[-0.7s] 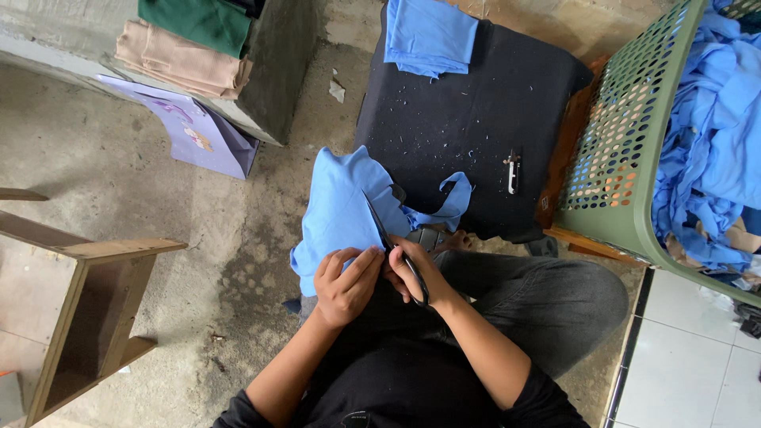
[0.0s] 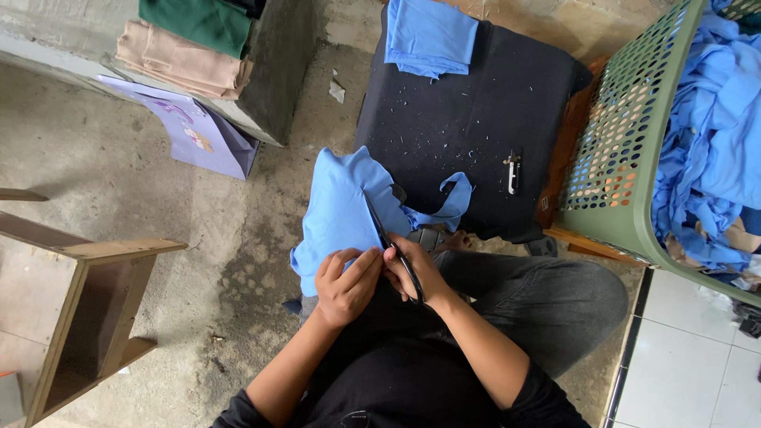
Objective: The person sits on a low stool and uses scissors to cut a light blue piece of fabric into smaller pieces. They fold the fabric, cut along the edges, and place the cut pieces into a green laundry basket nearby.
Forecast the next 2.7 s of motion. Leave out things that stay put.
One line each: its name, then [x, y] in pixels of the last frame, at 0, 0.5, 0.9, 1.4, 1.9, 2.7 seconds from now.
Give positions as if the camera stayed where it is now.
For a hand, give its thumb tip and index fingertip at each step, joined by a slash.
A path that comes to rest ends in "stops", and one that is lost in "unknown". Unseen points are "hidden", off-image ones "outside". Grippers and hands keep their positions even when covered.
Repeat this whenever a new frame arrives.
black-handled scissors: [388, 245] [432, 236] [442, 228] [465, 247] [446, 277] [403, 283]
left hand: [378, 255]/[380, 260] [387, 258]/[368, 236] [334, 275]/[320, 233] [306, 311]/[328, 293] [367, 249]/[341, 215] [364, 248]/[339, 213]
right hand: [385, 244]/[381, 260] [402, 260]/[413, 239] [410, 239]/[429, 225] [433, 266]/[446, 250] [432, 320]/[421, 270] [406, 289]/[396, 313]

